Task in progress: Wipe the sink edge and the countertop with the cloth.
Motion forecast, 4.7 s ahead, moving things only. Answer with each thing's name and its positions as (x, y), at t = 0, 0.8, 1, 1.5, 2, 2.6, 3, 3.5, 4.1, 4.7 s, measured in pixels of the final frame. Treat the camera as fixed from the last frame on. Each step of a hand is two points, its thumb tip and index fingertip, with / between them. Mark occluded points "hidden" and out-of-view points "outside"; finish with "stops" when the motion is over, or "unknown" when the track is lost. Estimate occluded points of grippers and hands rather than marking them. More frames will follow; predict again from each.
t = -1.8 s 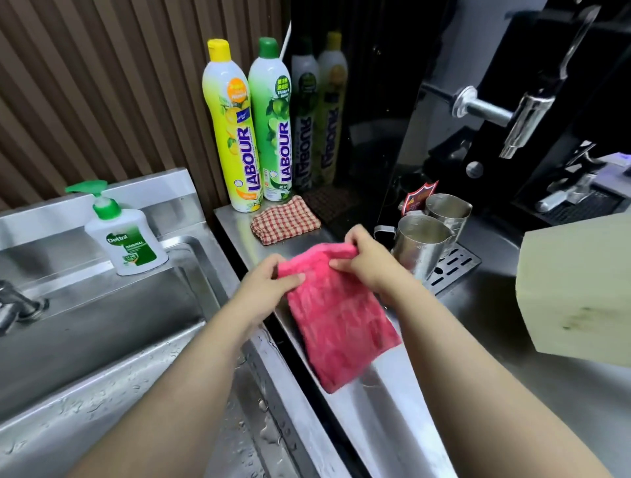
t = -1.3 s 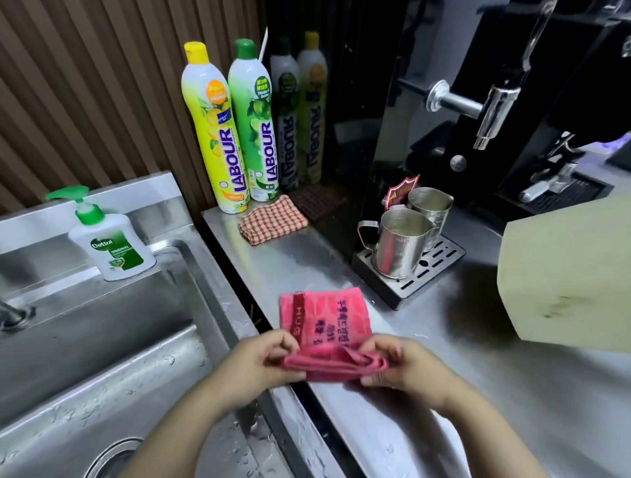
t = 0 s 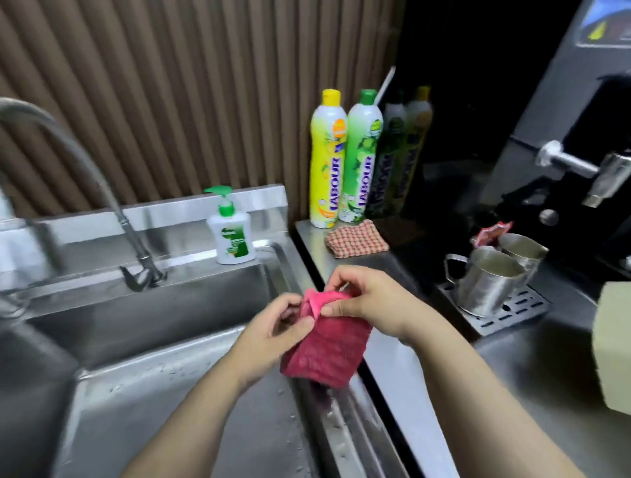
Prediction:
pink cloth: (326, 341) (27, 337) (55, 301) (35, 300) (46, 295) (117, 285) (110, 295) (48, 303) (74, 249) (50, 266)
left hand: (321, 321)/(318, 312) outside/(5, 316) (22, 281)/(32, 286) outside outside outside outside outside outside outside
right hand: (319, 312)/(328, 300) (46, 317)/(55, 305) (69, 279)/(76, 269) outside/(26, 286) (10, 315)/(42, 279) (84, 278)/(124, 260) (81, 294)/(111, 269) (35, 325)/(32, 284) (61, 263)/(68, 232) (53, 286)/(14, 278)

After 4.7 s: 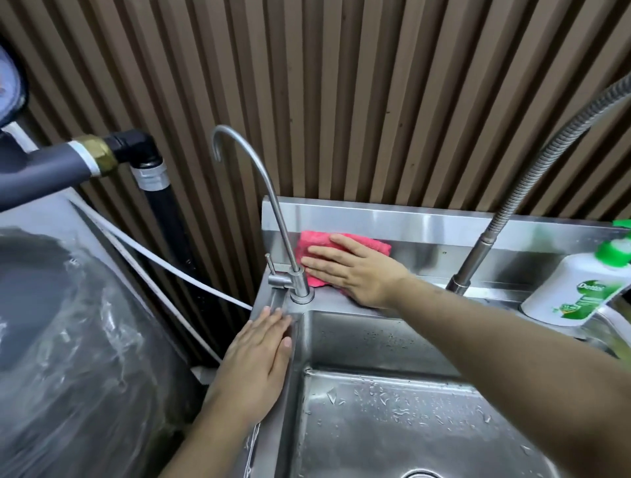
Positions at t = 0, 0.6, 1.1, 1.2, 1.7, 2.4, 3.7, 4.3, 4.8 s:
pink cloth: (340, 256) (369, 240) (442, 265) (440, 264) (397, 301) (356, 298) (264, 318) (257, 355) (252, 402)
left hand: (288, 340)/(291, 306) (291, 341)/(290, 310) (292, 338)/(291, 315) (292, 339)/(292, 315) (292, 339)/(291, 314) (288, 340)/(289, 311) outside/(265, 426) outside outside
right hand: (338, 279)/(309, 258) (347, 243)/(370, 212) (414, 270)/(442, 267) (409, 274)/(437, 268) (373, 333)/(399, 293) (318, 311)/(329, 276) (269, 333)/(248, 310) (263, 370)/(239, 343) (252, 424)/(215, 392)

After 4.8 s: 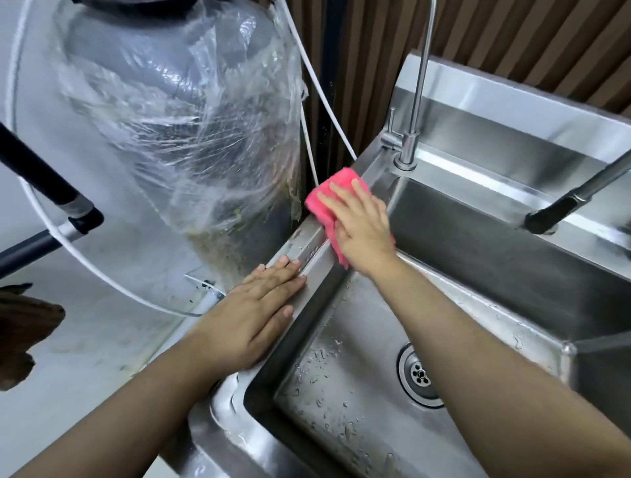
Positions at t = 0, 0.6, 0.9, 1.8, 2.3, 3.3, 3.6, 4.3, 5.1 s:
pink cloth: (342, 209) (289, 283) (323, 231) (276, 292) (276, 295) (230, 395) (209, 432) outside (193, 434)
left hand: (293, 305)/(304, 275) (237, 382)/(254, 337) (238, 384)/(255, 338) (179, 442)/(211, 385) (181, 444)/(210, 386) (252, 308)/(286, 300) (250, 310)/(289, 308) (206, 348)/(250, 330) (250, 309)/(291, 295)
right hand: (338, 220)/(319, 192) (274, 304)/(255, 270) (315, 244)/(300, 209) (266, 306)/(263, 259) (270, 307)/(254, 265) (176, 382)/(241, 350) (161, 425)/(210, 384) outside/(298, 466) (142, 429)/(188, 385)

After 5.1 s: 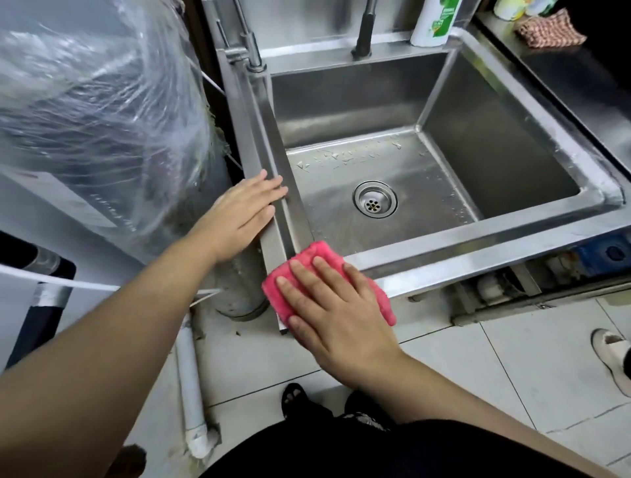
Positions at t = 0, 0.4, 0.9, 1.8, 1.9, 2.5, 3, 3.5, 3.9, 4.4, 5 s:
pink cloth: (321, 289) (315, 279) (462, 252) (454, 250) (484, 241) (560, 226) outside (581, 149) (571, 143) (542, 109) (536, 94)
left hand: (276, 206)/(283, 189) (274, 191)/(284, 179) (285, 197)/(287, 179) (389, 277)/(381, 246) (428, 269)/(417, 241) (508, 268)/(488, 241) outside/(604, 219) (627, 234)/(610, 214) (623, 239)/(608, 219) (593, 182)/(605, 162) (573, 167)/(590, 149)
right hand: (294, 315)/(286, 282) (283, 299)/(281, 265) (448, 255)/(449, 240) (428, 265)/(434, 239) (471, 250)/(467, 232) (562, 228)/(539, 214) outside/(624, 183) (569, 155)/(557, 129) (563, 143)/(553, 119) (538, 120)/(526, 95) (539, 103)/(512, 91)

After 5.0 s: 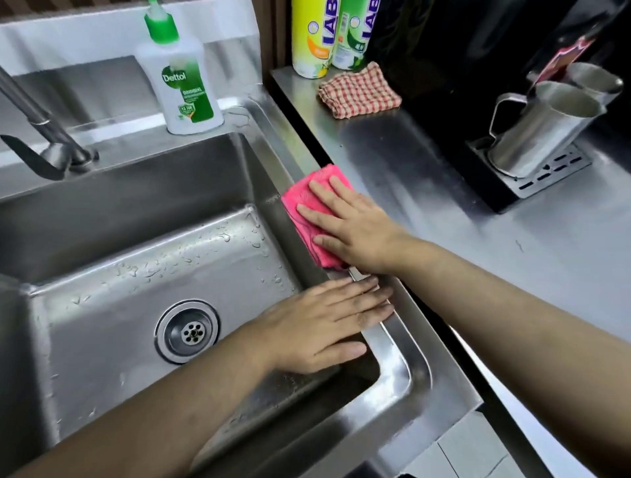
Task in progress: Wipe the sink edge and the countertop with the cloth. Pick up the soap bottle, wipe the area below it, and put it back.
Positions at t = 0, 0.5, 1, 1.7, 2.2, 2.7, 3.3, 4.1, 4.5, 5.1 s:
pink cloth: (320, 213) (273, 136) (255, 107) (253, 109) (253, 105) (149, 136) (143, 149) (169, 128) (242, 122) (233, 40)
white soap bottle with green pump: (178, 81) (178, 81) (178, 81) (178, 81) (159, 96) (58, 202) (80, 210) (99, 190) (129, 192) (136, 195)
left hand: (366, 338)/(391, 299) (342, 255)/(360, 223) (320, 203)/(333, 179) (190, 97)/(188, 97) (173, 91)/(135, 62) (74, 203)/(15, 178) (94, 214)/(48, 186) (113, 188)/(73, 163) (146, 194)/(106, 170) (152, 197)/(115, 173)
right hand: (315, 238)/(299, 202) (264, 147)/(252, 121) (243, 114)/(231, 94) (243, 121)/(238, 85) (231, 143)/(231, 86) (114, 171)/(115, 105) (149, 195)/(102, 157) (146, 137)/(139, 106) (206, 138)/(238, 98) (241, 63)/(224, 11)

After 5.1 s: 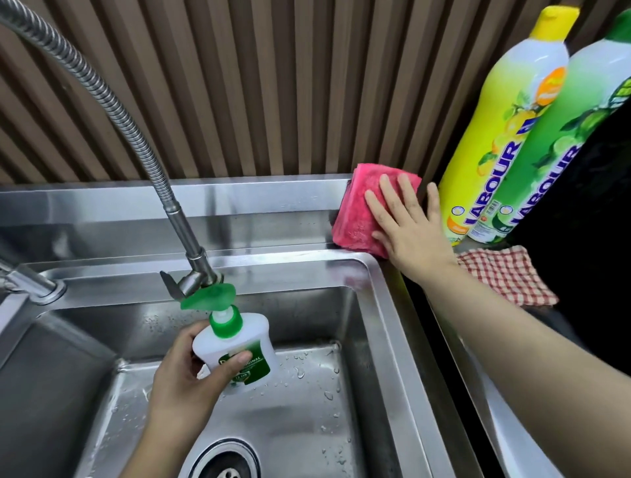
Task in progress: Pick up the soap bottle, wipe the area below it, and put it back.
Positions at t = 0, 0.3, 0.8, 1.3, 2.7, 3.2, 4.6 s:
pink cloth: (373, 209) (338, 206) (188, 212) (286, 227) (234, 246) (226, 247) (254, 285)
white soap bottle with green pump: (236, 348) (222, 348) (182, 361) (188, 365) (173, 374) (186, 375) (187, 373)
left hand: (249, 366)/(227, 325) (237, 367)/(215, 328) (204, 382)/(177, 343) (218, 382)/(186, 346) (208, 386)/(174, 354) (204, 394)/(183, 352) (205, 383)/(182, 356)
right hand: (373, 227)/(372, 187) (327, 244)/(315, 188) (202, 227)/(158, 205) (285, 241)/(263, 214) (234, 271)/(237, 237) (218, 254)/(221, 209) (224, 293)/(230, 254)

